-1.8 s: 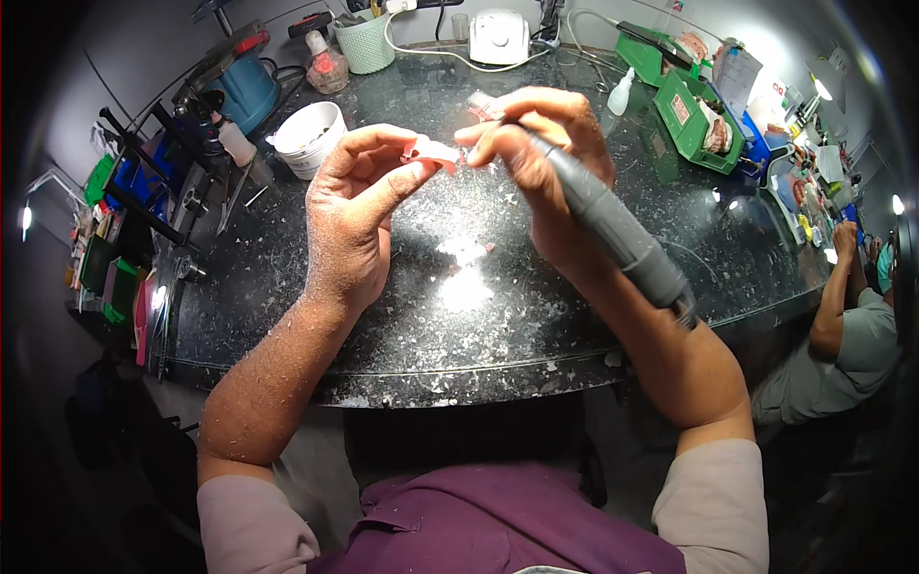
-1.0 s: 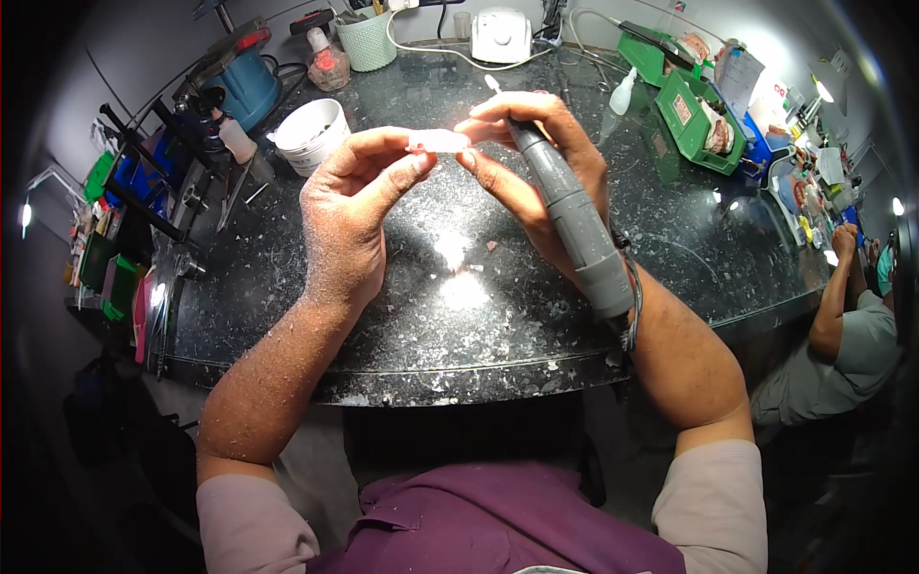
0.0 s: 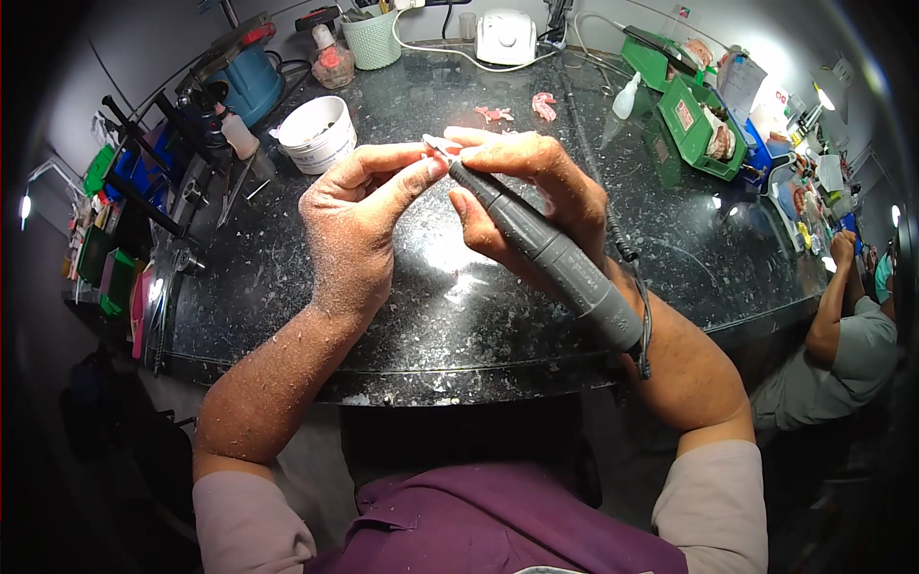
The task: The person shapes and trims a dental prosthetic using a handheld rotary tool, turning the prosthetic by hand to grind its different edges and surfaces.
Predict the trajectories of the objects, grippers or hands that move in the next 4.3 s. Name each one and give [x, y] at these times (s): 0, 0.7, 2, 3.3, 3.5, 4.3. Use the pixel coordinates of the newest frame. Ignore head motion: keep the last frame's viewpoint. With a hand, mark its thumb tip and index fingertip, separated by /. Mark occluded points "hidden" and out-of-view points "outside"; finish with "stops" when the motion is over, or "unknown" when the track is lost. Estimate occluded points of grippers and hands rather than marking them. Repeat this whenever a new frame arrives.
left hand: [430, 166]/[429, 151] [435, 173]/[434, 159] [430, 174]/[424, 164] [433, 171]/[421, 164] [435, 171]/[420, 164] [427, 170]/[412, 163]

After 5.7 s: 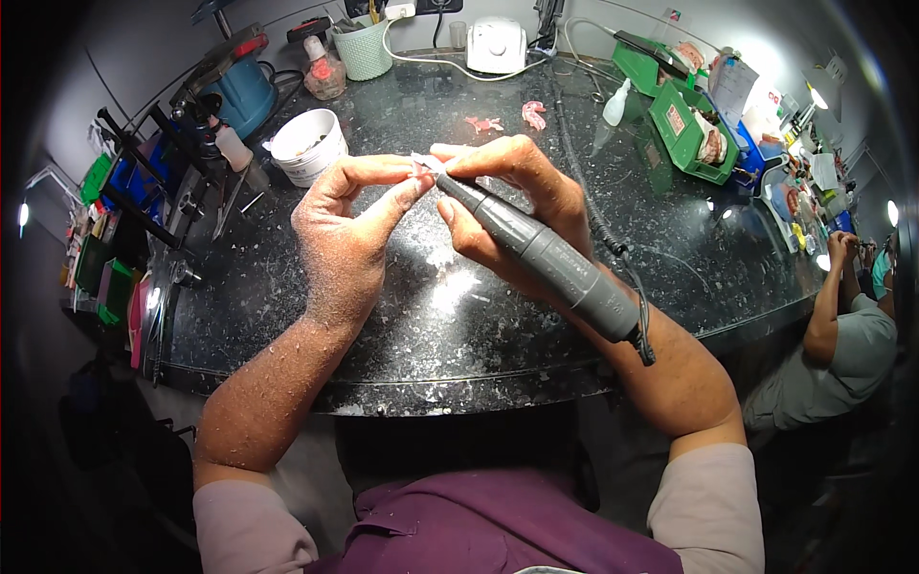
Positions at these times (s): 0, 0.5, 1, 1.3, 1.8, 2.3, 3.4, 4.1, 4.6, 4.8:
gray handheld rotary tool: [538, 250] [538, 252] [535, 254] [531, 258] [527, 259] [527, 261] [547, 234] [562, 225] [541, 234] [542, 234]
left hand: [419, 186]/[412, 173] [420, 187]/[411, 175] [420, 183]/[409, 174] [419, 183]/[407, 177] [416, 187]/[408, 177] [414, 187]/[408, 175] [421, 183]/[407, 141] [402, 161]/[411, 174] [413, 170]/[417, 174] [413, 173]/[414, 172]
right hand: [449, 206]/[458, 162] [448, 211]/[453, 172] [449, 208]/[453, 165] [446, 217]/[450, 176] [447, 214]/[453, 168] [446, 215]/[450, 172] [444, 191]/[457, 135] [469, 178]/[488, 133] [461, 186]/[471, 149] [454, 198]/[467, 160]

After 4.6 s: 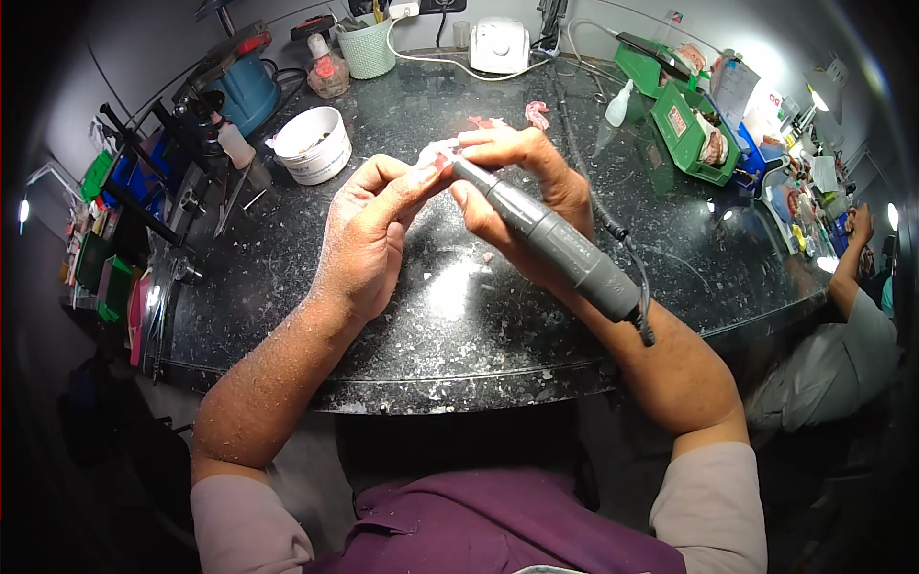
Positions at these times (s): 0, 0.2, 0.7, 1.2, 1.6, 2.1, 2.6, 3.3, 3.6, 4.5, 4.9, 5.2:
gray handheld rotary tool: [546, 232] [547, 232] [540, 240] [537, 241] [541, 241] [551, 235] [557, 237] [569, 231] [553, 245] [550, 248] [542, 251] [541, 251]
right hand: [466, 185]/[477, 148] [460, 196]/[473, 159] [456, 206]/[459, 168] [457, 201]/[462, 161] [457, 204]/[462, 162] [459, 203]/[470, 163] [465, 198]/[479, 160] [471, 199]/[481, 166] [461, 217]/[468, 178] [462, 201]/[473, 162] [448, 216]/[462, 169] [458, 203]/[464, 169]

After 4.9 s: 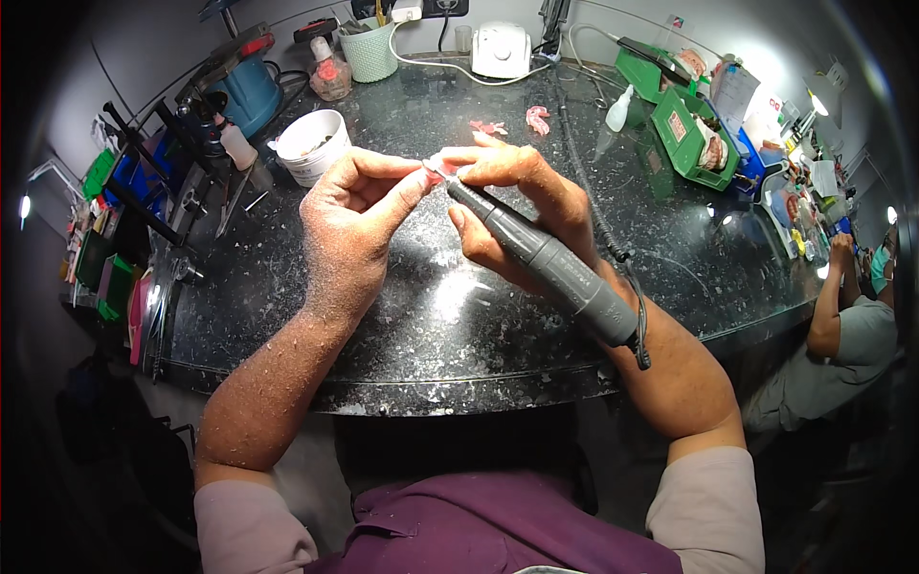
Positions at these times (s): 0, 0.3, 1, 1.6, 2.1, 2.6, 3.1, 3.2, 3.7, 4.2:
gray handheld rotary tool: [541, 255] [540, 255] [538, 260] [540, 263] [546, 269] [550, 264] [554, 262] [553, 262] [559, 265] [561, 263]
left hand: [422, 177]/[414, 168] [421, 177]/[413, 170] [418, 175]/[412, 171] [418, 167]/[415, 156] [419, 169]/[413, 150] stops
right hand: [448, 220]/[463, 174] [458, 207]/[464, 173] [449, 221]/[464, 177] [453, 222]/[467, 178] [457, 222]/[469, 187] [472, 209]/[481, 178] [465, 214]/[481, 179] [466, 214]/[480, 181] [470, 222]/[479, 188] [475, 213]/[488, 178]

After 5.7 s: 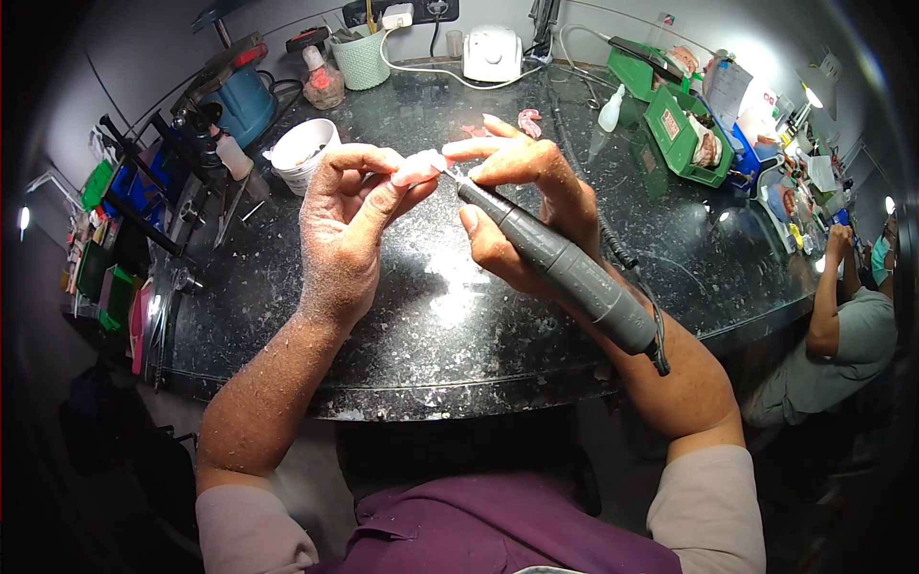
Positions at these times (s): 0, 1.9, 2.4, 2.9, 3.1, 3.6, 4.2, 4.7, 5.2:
gray handheld rotary tool: [556, 260] [542, 259] [539, 259] [536, 261] [532, 261] [530, 263] [529, 260] [577, 232] [551, 235]
left hand: [400, 178]/[391, 157] [401, 185]/[385, 162] [401, 186]/[385, 163] [408, 186]/[394, 169] [404, 187]/[389, 168] [403, 184]/[393, 175] [394, 174]/[397, 171] [394, 167]/[397, 162] [410, 171]/[395, 133]
right hand: [463, 217]/[476, 174] [445, 227]/[456, 184] [448, 224]/[453, 184] [438, 232]/[447, 188] [435, 230]/[449, 189] [438, 229]/[451, 186] [437, 227]/[448, 185] [479, 162]/[503, 127] [459, 181]/[476, 133]

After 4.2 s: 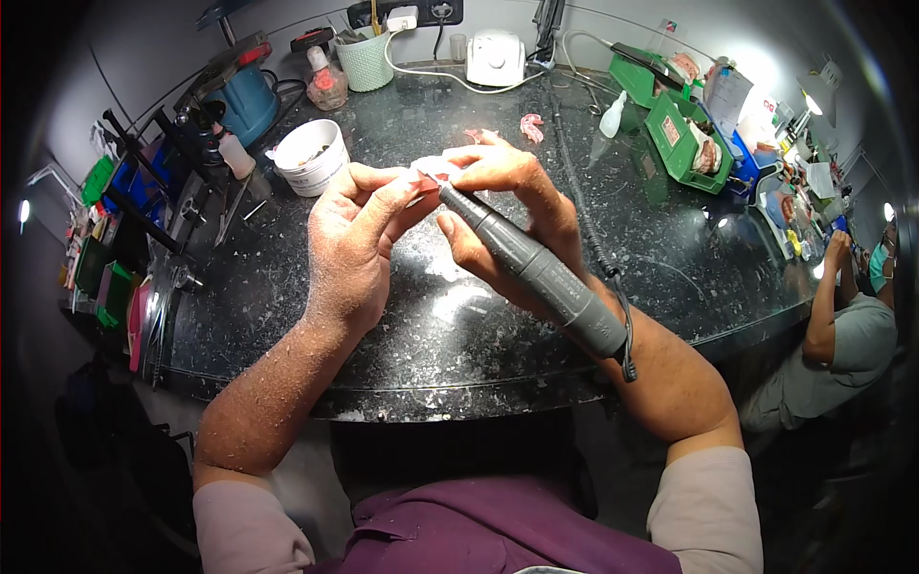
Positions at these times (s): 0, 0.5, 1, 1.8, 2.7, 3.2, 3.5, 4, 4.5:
gray handheld rotary tool: [533, 264] [580, 237] [555, 239] [564, 228] [553, 264] [532, 268] [534, 269] [538, 283] [533, 287]
left hand: [399, 176]/[402, 173] [399, 169]/[402, 164] [415, 173]/[400, 135] [414, 175]/[418, 173] [415, 181]/[407, 161] [421, 186]/[409, 168] [421, 186]/[409, 168] [419, 194]/[405, 177] [414, 194]/[401, 184]
right hand: [441, 229]/[454, 188] [485, 166]/[508, 132] [464, 184]/[483, 137] [464, 180]/[485, 128] [473, 201]/[462, 166] [443, 232]/[449, 195] [443, 233]/[449, 196] [451, 232]/[466, 197] [439, 244]/[451, 201]

